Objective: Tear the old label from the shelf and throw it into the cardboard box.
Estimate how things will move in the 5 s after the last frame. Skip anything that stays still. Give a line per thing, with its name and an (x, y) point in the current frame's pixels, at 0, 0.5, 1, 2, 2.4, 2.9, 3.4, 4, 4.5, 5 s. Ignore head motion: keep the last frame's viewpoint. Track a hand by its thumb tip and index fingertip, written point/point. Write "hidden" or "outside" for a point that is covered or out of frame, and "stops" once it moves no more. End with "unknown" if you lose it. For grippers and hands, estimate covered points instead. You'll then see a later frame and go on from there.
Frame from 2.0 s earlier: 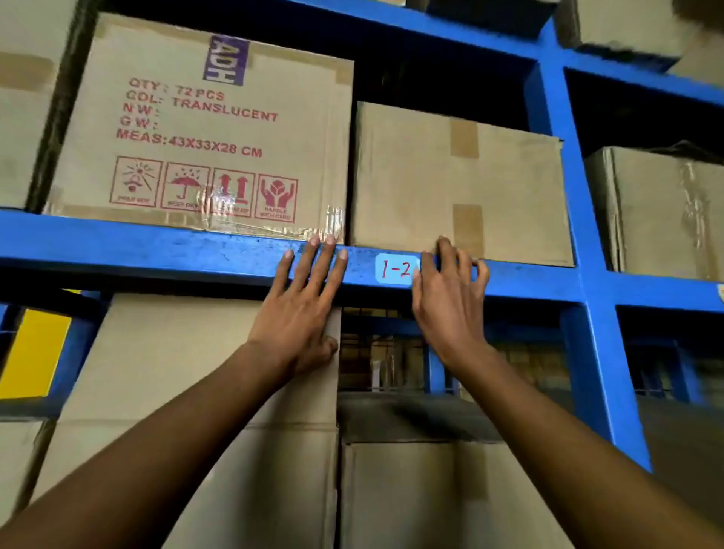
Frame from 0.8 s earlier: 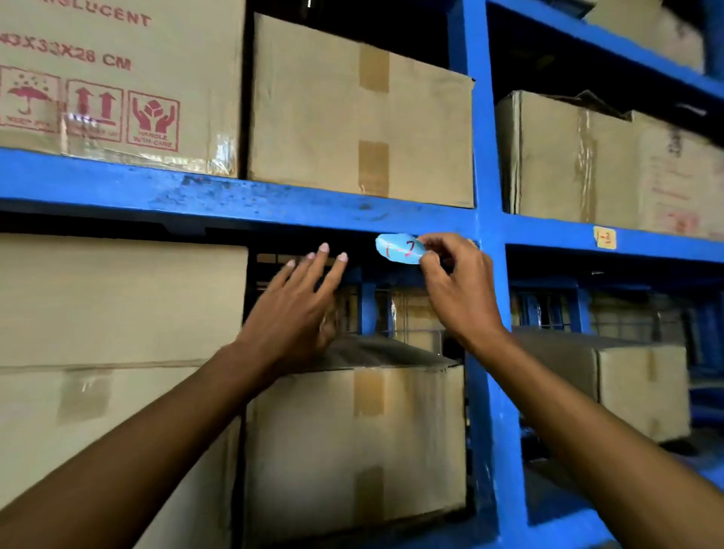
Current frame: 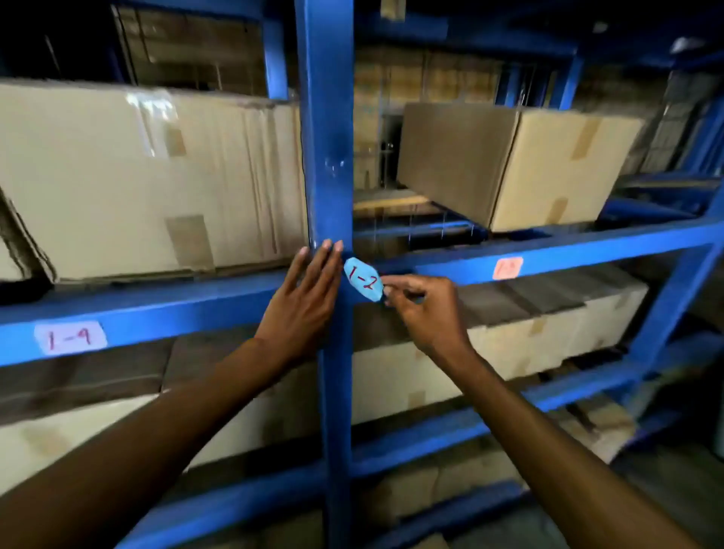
light blue 1-2 label: (363, 278) (376, 526) outside hidden hidden hidden hidden outside stops
purple 1-4 label: (70, 337) (70, 337) (70, 337) (70, 337) (70, 337) (48, 342) (263, 346) (373, 537) outside outside
left hand: (323, 312)/(336, 256) (331, 420)/(351, 368) (335, 422)/(354, 376) (39, 395)/(36, 307) outside outside (206, 385)/(230, 315) (321, 436)/(334, 385) (321, 429)/(340, 389) (319, 443)/(338, 393)
right hand: (387, 290)/(379, 277) (394, 523)/(388, 523) outside (156, 349)/(177, 327) (83, 360)/(119, 318) (69, 337)/(67, 336) (292, 356)/(284, 351) (385, 547)/(381, 546) outside outside

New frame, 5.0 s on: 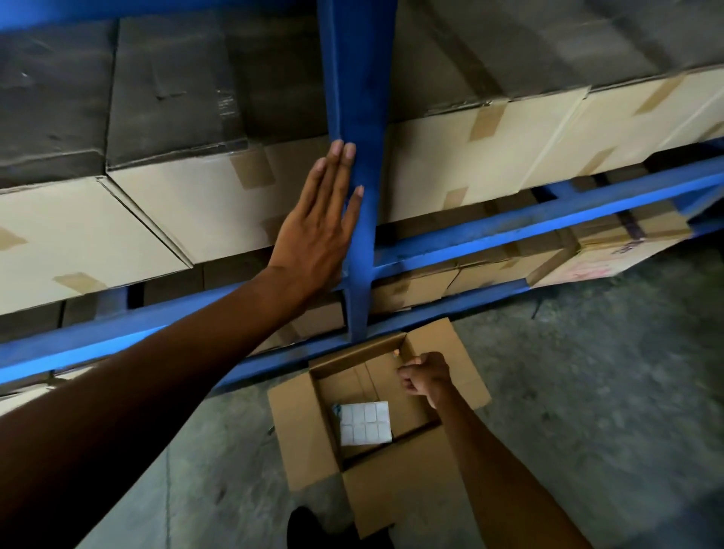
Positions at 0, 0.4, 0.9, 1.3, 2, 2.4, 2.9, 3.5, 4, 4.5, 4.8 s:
purple 1-4 label: (378, 391) (372, 409) stops
pale orange 1-3 label: hidden hidden hidden hidden hidden hidden hidden (402, 207) (391, 363) (387, 386) (387, 386)
left hand: (338, 241)/(363, 176) (343, 252)/(356, 187) outside unknown
right hand: (395, 373)/(403, 369) (411, 371)/(407, 375) outside unknown

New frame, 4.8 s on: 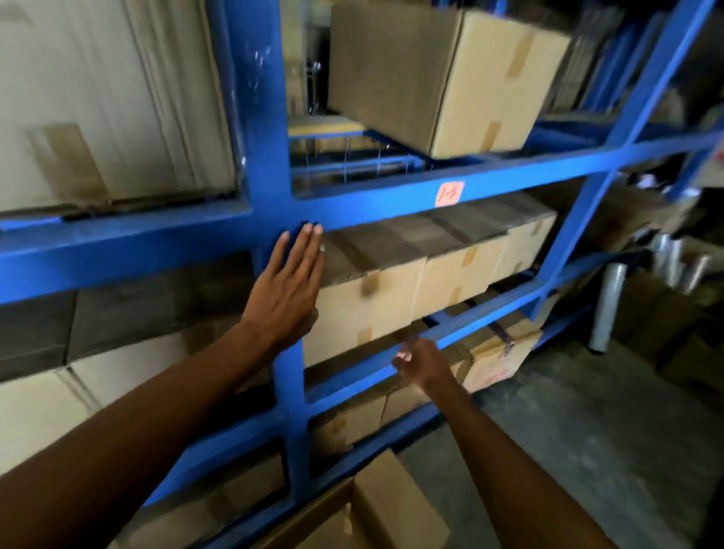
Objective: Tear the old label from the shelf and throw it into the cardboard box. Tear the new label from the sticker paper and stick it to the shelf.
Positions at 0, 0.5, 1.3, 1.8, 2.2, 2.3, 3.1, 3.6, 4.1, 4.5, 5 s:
salmon pink 1-5 label: (449, 194) (449, 194) (443, 196) (386, 280) (355, 470) (350, 499) hidden hidden hidden hidden hidden
left hand: (311, 299)/(319, 239) (364, 234)/(370, 178) (377, 253)/(377, 179) (285, 334)/(304, 283) (287, 371)/(300, 313) (289, 375)/(300, 315) (303, 389)/(307, 328) outside outside outside outside
right hand: (394, 361)/(399, 359) (468, 187)/(474, 189) (441, 197)/(444, 201) (395, 280)/(402, 279) (351, 463)/(358, 458) (349, 489)/(354, 485) (381, 536)/(389, 528) outside unknown

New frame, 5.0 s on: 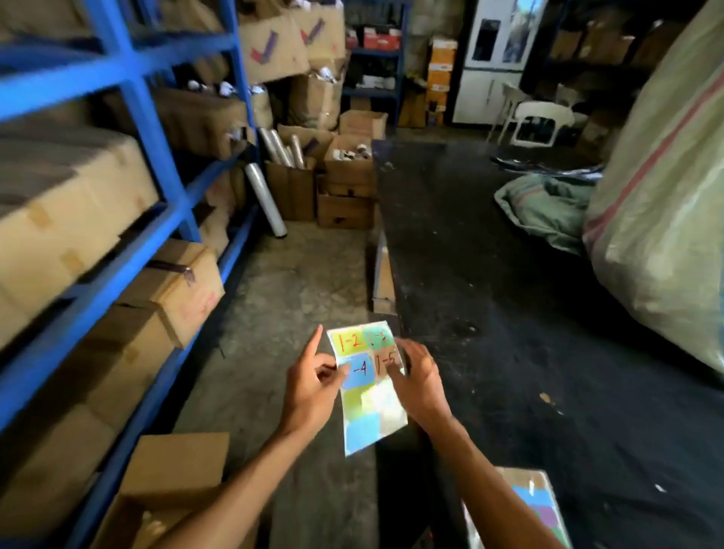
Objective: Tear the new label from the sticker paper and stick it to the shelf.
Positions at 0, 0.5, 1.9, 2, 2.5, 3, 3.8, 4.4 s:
multicolored sticker sheet: (368, 386) outside hidden hidden hidden hidden hidden hidden
lime green 1-2 label: (348, 342) outside hidden hidden hidden hidden hidden hidden
blue 1-4 label: (358, 370) outside hidden hidden hidden hidden hidden hidden
teal 1-3 label: (378, 336) outside hidden hidden hidden hidden hidden hidden
left hand: (347, 371)/(320, 330) outside unknown
right hand: (391, 363)/(390, 347) outside unknown

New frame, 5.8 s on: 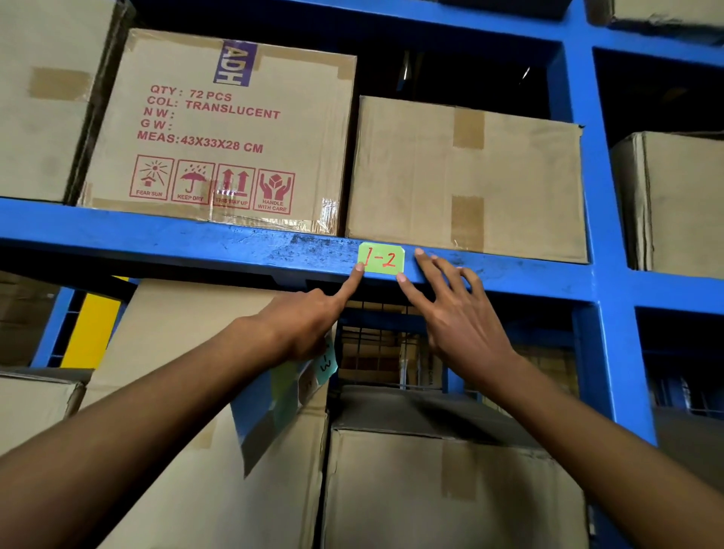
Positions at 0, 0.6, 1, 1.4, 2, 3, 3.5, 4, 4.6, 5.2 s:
multicolored sticker sheet: (283, 391) (300, 398) (388, 455) (383, 524) outside outside outside outside hidden hidden
blue 1-4 label: hidden hidden (361, 414) (366, 467) outside outside outside outside outside outside
teal 1-3 label: (326, 363) (347, 371) (404, 381) (405, 432) outside outside outside hidden hidden hidden
left hand: (320, 327)/(360, 253) (332, 343)/(366, 261) (358, 390)/(338, 324) (354, 432)/(351, 356) outside outside outside outside outside outside
right hand: (431, 315)/(404, 270) (430, 315)/(413, 265) (419, 401)/(410, 374) (390, 465)/(385, 443) outside outside outside outside outside outside

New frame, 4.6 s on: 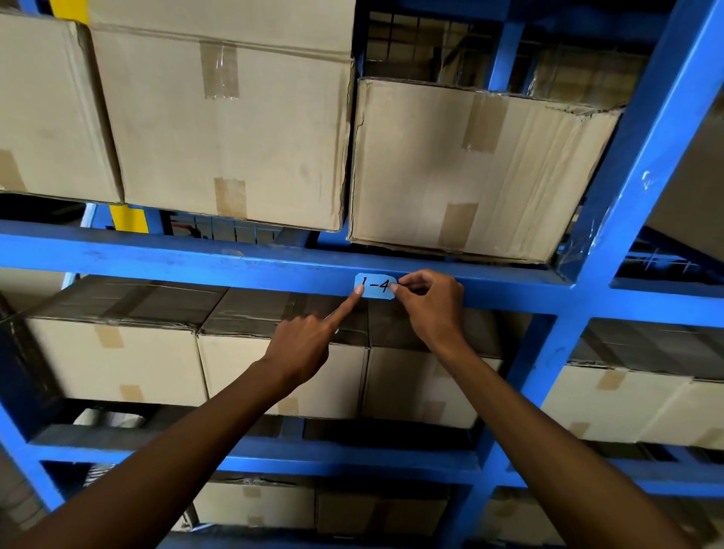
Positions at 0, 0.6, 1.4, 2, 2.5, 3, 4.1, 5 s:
multicolored sticker sheet: hidden hidden (269, 412) (423, 379) (612, 353) outside outside outside
teal 1-3 label: hidden hidden hidden (465, 342) (673, 300) outside outside outside
left hand: (329, 329)/(353, 278) (326, 324)/(355, 270) (324, 342)/(348, 286) (419, 338)/(415, 272) (598, 302)/(585, 218) outside outside outside
right hand: (393, 283)/(400, 277) (397, 279)/(403, 278) (391, 301)/(403, 287) (502, 280)/(497, 278) (712, 301)/(709, 285) outside outside outside

